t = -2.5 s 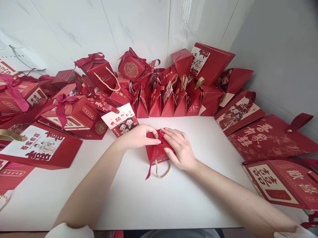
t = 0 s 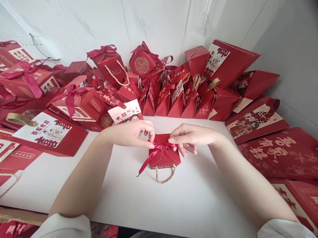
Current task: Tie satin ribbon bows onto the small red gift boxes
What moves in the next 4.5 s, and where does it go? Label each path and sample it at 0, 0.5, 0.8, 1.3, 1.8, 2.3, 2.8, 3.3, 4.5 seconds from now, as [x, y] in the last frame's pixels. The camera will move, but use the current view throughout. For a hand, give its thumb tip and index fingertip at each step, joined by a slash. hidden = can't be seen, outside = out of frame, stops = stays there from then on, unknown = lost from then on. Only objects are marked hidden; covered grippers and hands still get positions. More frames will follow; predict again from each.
left hand: [156, 148]/[151, 146] [163, 140]/[146, 144] [165, 146]/[145, 142] [165, 136]/[147, 139] [161, 137]/[146, 141] [161, 138]/[149, 143] [166, 131]/[156, 141] [171, 143]/[166, 143] [166, 142]/[164, 143]
right hand: [168, 143]/[175, 150] [171, 146]/[180, 149] [169, 146]/[180, 150] [170, 140]/[182, 144] [170, 140]/[182, 145] [173, 139]/[184, 145] [172, 136]/[186, 143] [170, 126]/[176, 140] [177, 153]/[185, 157]

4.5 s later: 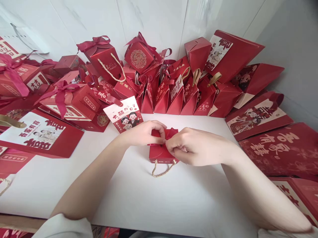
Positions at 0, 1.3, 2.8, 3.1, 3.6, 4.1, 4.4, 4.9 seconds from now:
left hand: [167, 141]/[164, 142] [171, 144]/[165, 143] [168, 144]/[162, 143] [166, 130]/[163, 134] [168, 142]/[161, 142] [167, 142]/[161, 142] [166, 141]/[163, 139] [167, 141]/[161, 142]
right hand: [178, 152]/[186, 157] [177, 171]/[170, 176] [183, 138]/[192, 143] [183, 128]/[197, 137] [167, 165]/[160, 173] [160, 172]/[161, 176] [170, 131]/[177, 134] [177, 133]/[187, 136]

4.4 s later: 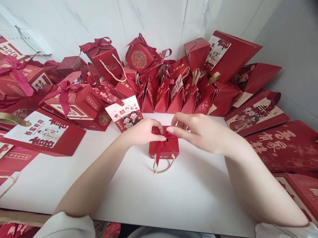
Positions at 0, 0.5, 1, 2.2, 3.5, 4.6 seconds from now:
left hand: [166, 139]/[163, 137] [167, 139]/[161, 140] [166, 138]/[162, 137] [153, 139]/[153, 137] [151, 134]/[153, 134] [156, 135]/[154, 137]
right hand: [170, 128]/[176, 131] [176, 131]/[186, 134] [178, 130]/[185, 133] [165, 127]/[167, 137] [166, 134]/[176, 137] [166, 133]/[174, 137]

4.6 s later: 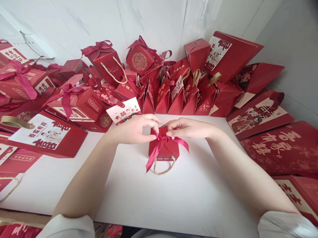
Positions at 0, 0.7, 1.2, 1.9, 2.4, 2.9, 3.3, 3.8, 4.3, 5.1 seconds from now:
left hand: [157, 137]/[155, 138] [159, 136]/[151, 141] [162, 137]/[154, 142] [161, 137]/[158, 140] [162, 133]/[156, 137] [156, 128]/[149, 138] [150, 134]/[152, 138] [153, 134]/[155, 135] [149, 133]/[153, 135] [154, 132]/[146, 137]
right hand: [167, 134]/[175, 139] [169, 135]/[177, 141] [168, 133]/[177, 140] [169, 127]/[168, 136] [170, 133]/[178, 139] [169, 132]/[175, 138] [168, 131]/[177, 136] [169, 131]/[175, 136] [168, 132]/[175, 136] [170, 133]/[176, 138]

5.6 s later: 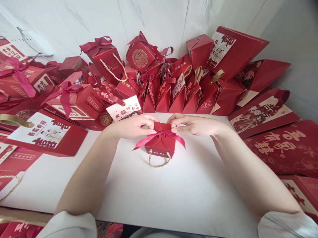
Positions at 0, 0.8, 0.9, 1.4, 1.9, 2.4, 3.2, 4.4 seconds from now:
right hand: [171, 130]/[177, 135] [172, 130]/[175, 134] [173, 123]/[171, 126] [155, 139]/[154, 140] [176, 143]/[180, 149] [166, 165]/[165, 176] [175, 149]/[166, 149] [175, 133]/[172, 132]

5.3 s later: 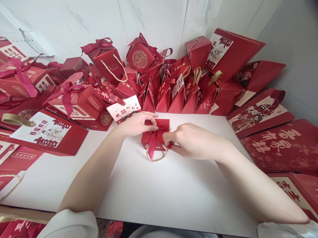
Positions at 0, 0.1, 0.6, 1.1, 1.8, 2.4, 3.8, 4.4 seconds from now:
small red gift box with satin bow and gold rope handle: [156, 135] [156, 135] [156, 135] [158, 131] [169, 124] [166, 119] [181, 129] [177, 130]
left hand: [159, 128]/[156, 130] [159, 127]/[156, 129] [161, 131]/[156, 127] [154, 144]/[162, 105] [154, 134]/[156, 93] [162, 132]/[154, 110] [169, 135]/[172, 122] [169, 145]/[168, 119]
right hand: [175, 142]/[172, 148] [172, 144]/[169, 150] [178, 175]/[169, 169] [173, 147]/[165, 106] [181, 137]/[175, 104] [192, 131]/[189, 118] [186, 147]/[181, 144] [211, 122]/[203, 117]

